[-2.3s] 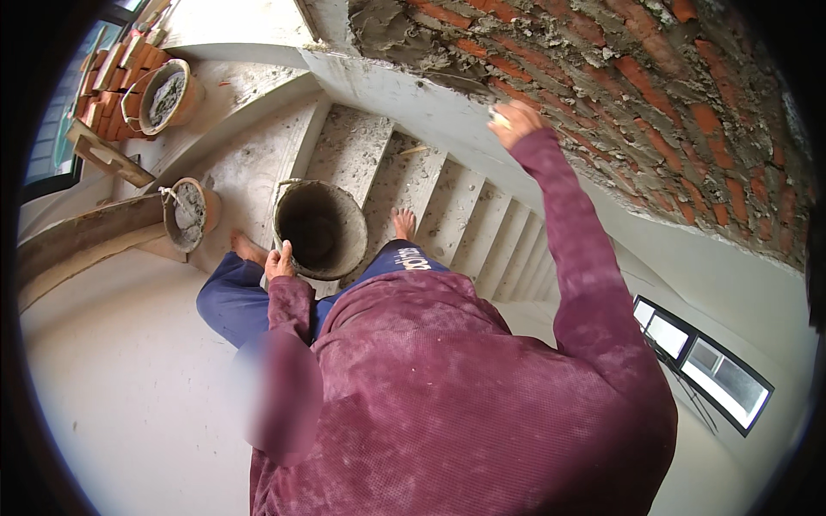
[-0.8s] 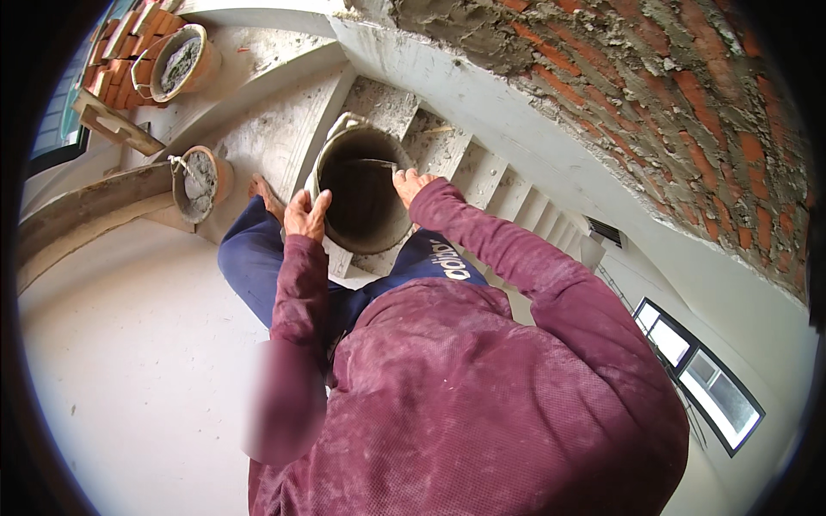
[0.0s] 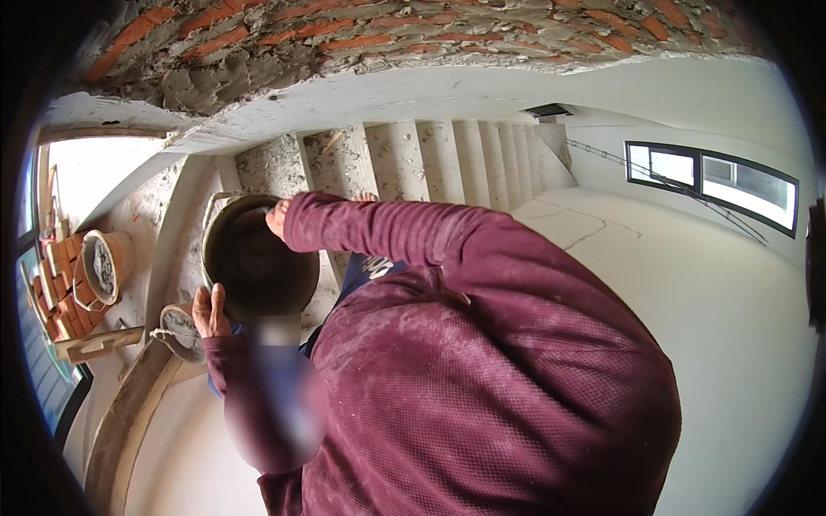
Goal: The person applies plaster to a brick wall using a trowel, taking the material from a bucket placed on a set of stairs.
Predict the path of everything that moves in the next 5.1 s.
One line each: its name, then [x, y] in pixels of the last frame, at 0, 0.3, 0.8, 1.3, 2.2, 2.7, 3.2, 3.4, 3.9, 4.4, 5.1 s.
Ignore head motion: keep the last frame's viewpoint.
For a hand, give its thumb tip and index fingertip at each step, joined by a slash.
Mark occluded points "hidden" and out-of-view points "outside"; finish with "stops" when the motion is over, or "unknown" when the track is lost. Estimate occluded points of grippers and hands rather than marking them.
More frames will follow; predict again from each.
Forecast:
mortar-coated gray bucket with rope handle: [261, 258] [263, 254] [244, 259] [237, 256] [251, 241] [237, 251] [238, 237] [229, 240] [221, 246] [228, 243] [211, 252]
pointed trowel with pale handle: [248, 226] [268, 250] [240, 225] [247, 224] [284, 254] [193, 73] [209, 55] [187, 34] [208, 86] outside [209, 227]
left hand: [216, 284]/[215, 301] [217, 272]/[214, 292] [206, 283]/[207, 299] [205, 274]/[201, 293] [226, 277]/[234, 285] [220, 274]/[233, 285] [213, 261]/[228, 269] [204, 260]/[221, 268] [200, 263]/[215, 267] [202, 266]/[218, 272] [178, 269]/[183, 282]
right hand: [279, 231]/[275, 215] [320, 250]/[310, 240] [274, 216]/[267, 206] [298, 212]/[294, 199] [336, 251]/[319, 241] [251, 37]/[261, 42] [276, 54]/[264, 33] [257, 26]/[249, 3] [268, 95]/[266, 67] outside [247, 226]/[239, 216]

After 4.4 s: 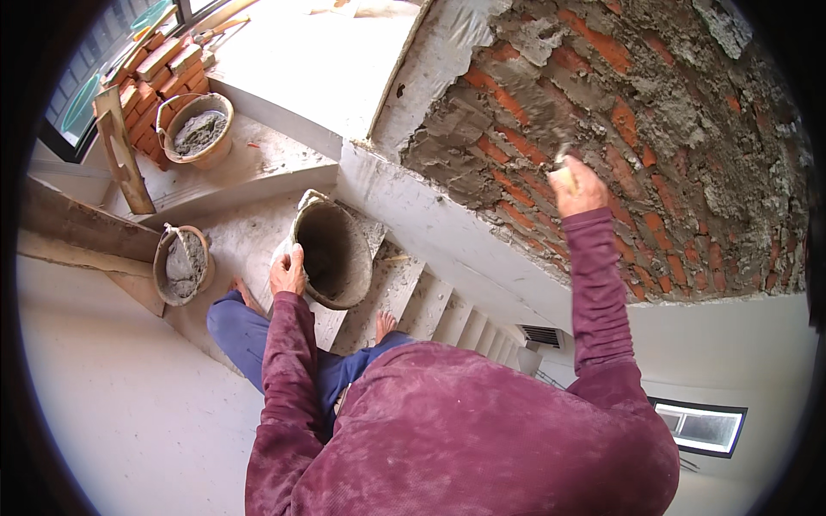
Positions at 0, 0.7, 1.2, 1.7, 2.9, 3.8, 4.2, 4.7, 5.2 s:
mortar-coated gray bucket with rope handle: [329, 254] [304, 246] [286, 244] [281, 238] [281, 243] [335, 260] [334, 283] [330, 266] [338, 281]
pointed trowel with pale handle: [532, 134] [319, 229] [286, 253] [280, 249] [278, 270] [400, 276] [538, 180] [498, 182] [541, 202]
left hand: [297, 247]/[294, 265] [267, 226]/[257, 238] [260, 230]/[253, 237] [257, 228]/[247, 235] [257, 232]/[252, 238] [275, 259]/[293, 262] [294, 277]/[298, 279] [280, 275]/[285, 270] [299, 277]/[293, 279]
right hand: [555, 175]/[566, 158] [351, 258]/[348, 246] [303, 278]/[306, 275] [302, 270]/[301, 260] [301, 290]/[297, 286] [451, 310]/[444, 300] [575, 220]/[573, 210] [520, 223]/[524, 203] [550, 262]/[560, 241]

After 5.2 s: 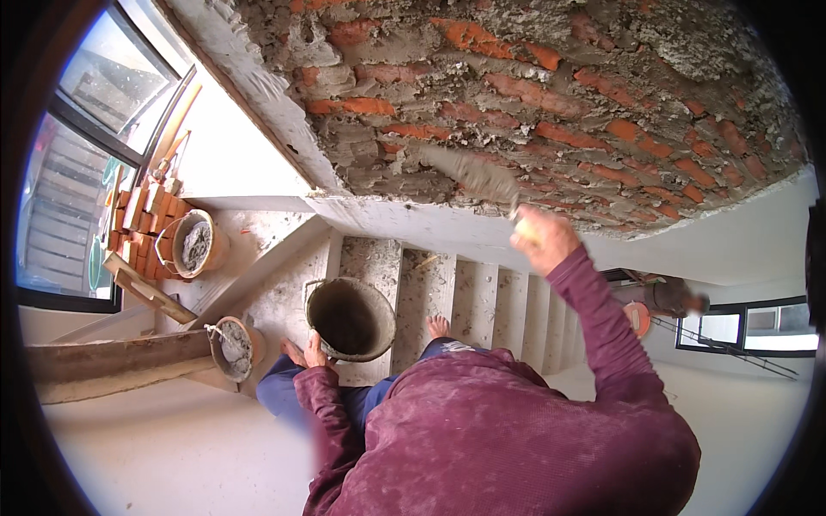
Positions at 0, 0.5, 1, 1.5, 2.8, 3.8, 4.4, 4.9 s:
mortar-coated gray bucket with rope handle: [350, 319] [340, 316] [346, 315] [346, 310] [329, 326] [335, 312] [334, 300] [286, 307]
pointed trowel with pale handle: [480, 177] [475, 211] [466, 209] [451, 197] [428, 191] [441, 201] [426, 182] [419, 199]
left hand: [311, 330]/[313, 331] [302, 330]/[305, 329] [305, 328]/[301, 333] [305, 326]/[304, 330] [294, 350]/[305, 344] [299, 334]/[313, 335] [296, 322]/[312, 319] [238, 345]/[255, 340]
right hand: [516, 239]/[524, 209] [488, 255]/[497, 244] [482, 258]/[489, 239] [484, 242]/[488, 220] [492, 216]/[485, 210] [481, 234]/[483, 211] [464, 212]/[465, 193] [449, 221]/[450, 207]

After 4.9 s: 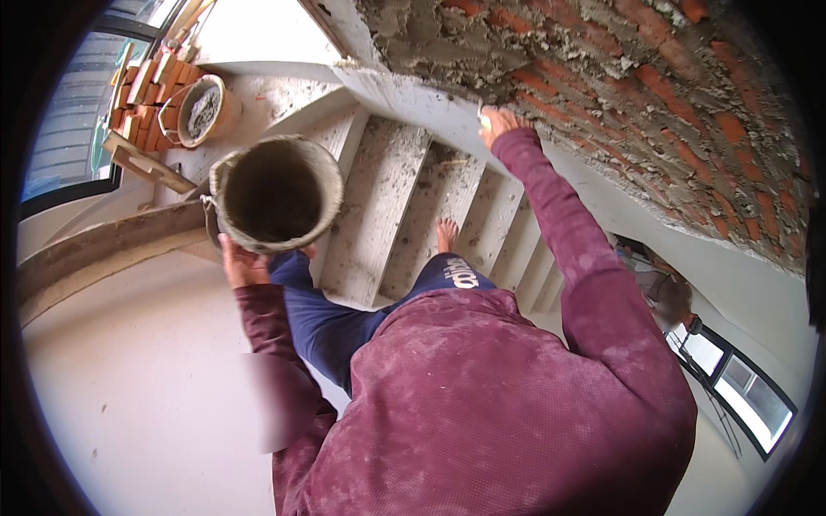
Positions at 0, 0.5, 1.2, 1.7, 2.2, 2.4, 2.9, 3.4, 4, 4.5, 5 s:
mortar-coated gray bucket with rope handle: [276, 193] [204, 260] [189, 270] [147, 296] [139, 290] [137, 282] [124, 286] [136, 302] [109, 316] [94, 331] [100, 325]
pointed trowel with pale handle: [454, 94] [420, 123] [216, 254] [145, 279] [125, 280] [144, 284] [146, 266] [137, 279] [150, 301] [121, 332] [114, 320]
left hand: [218, 237]/[238, 231] [178, 308]/[182, 308] [165, 290]/[169, 295] [125, 318]/[130, 318] [113, 299]/[118, 304] [119, 301]/[125, 307] [105, 304]/[112, 309] [114, 310]/[121, 317] [90, 319]/[93, 323] [93, 368]/[93, 367] [96, 348]/[100, 350]
right hand: [484, 127]/[489, 112] [454, 170]/[458, 145] [243, 241]/[239, 236] [163, 274]/[161, 264] [142, 273]/[141, 265] [163, 286]/[162, 273] [172, 279]/[170, 266] [164, 287]/[164, 277] [167, 307]/[170, 287] [132, 334]/[138, 326] [117, 324]/[125, 307]

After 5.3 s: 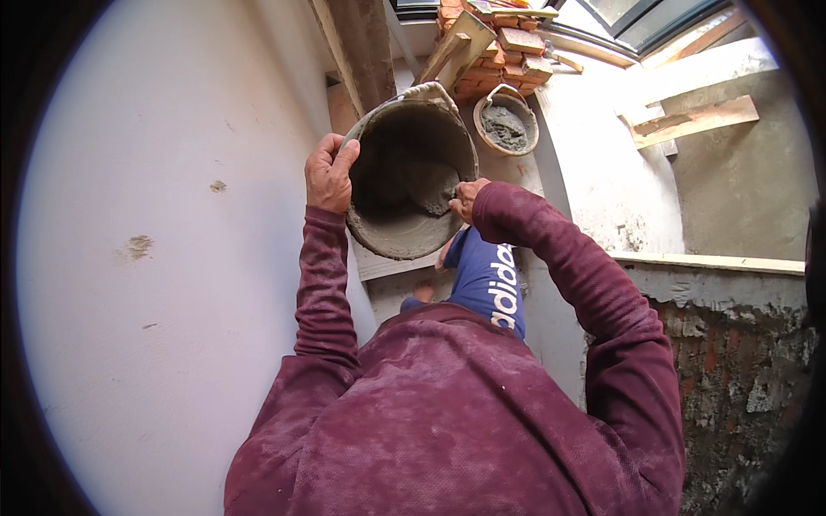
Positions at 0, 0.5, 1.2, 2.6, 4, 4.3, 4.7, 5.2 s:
mortar-coated gray bucket with rope handle: [410, 175] [403, 182] [413, 173] [394, 157] [410, 238] [434, 235] [430, 226] [418, 216]
pointed trowel with pale handle: [431, 186] [437, 171] [444, 158] [420, 156] [393, 254] [401, 253] [425, 253] [430, 246]
left hand: [353, 143]/[353, 155] [360, 144]/[355, 159] [381, 130]/[374, 142] [358, 121]/[346, 147] [393, 196]/[378, 206] [401, 210]/[391, 218] [380, 186]/[387, 191] [390, 171]/[387, 175]
right hand: [458, 214]/[460, 202] [478, 203]/[471, 188] [460, 194]/[462, 189] [439, 181]/[445, 174] [427, 284]/[420, 262] [421, 290]/[417, 271] [447, 296]/[445, 279] [432, 289]/[433, 271]

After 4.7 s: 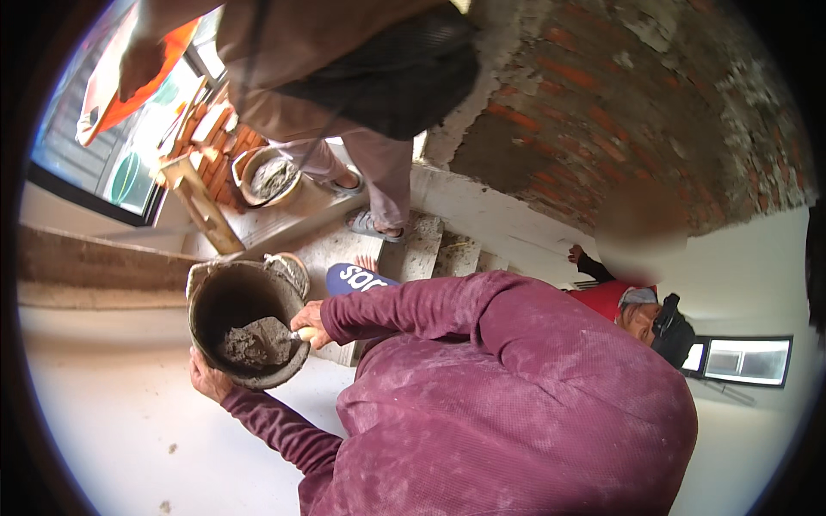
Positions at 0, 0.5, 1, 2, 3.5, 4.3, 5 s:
mortar-coated gray bucket with rope handle: [249, 324] [258, 318] [268, 324] [266, 326] [273, 324] [278, 346] [279, 301]
pointed trowel with pale handle: [266, 342] [278, 328] [285, 323] [289, 330] [329, 295] [471, 122] [466, 136]
left hand: [191, 349]/[203, 344] [206, 325]/[213, 326] [217, 314]/[222, 329] [221, 316]/[228, 337] [230, 320]/[236, 340] [239, 351]/[249, 367] [240, 307]/[247, 327]
right hand: [318, 344]/[305, 335] [318, 347]/[307, 335] [329, 345]/[318, 329] [332, 347]/[320, 329] [376, 324]/[362, 302] [504, 167]/[505, 155] [495, 174]/[503, 158]

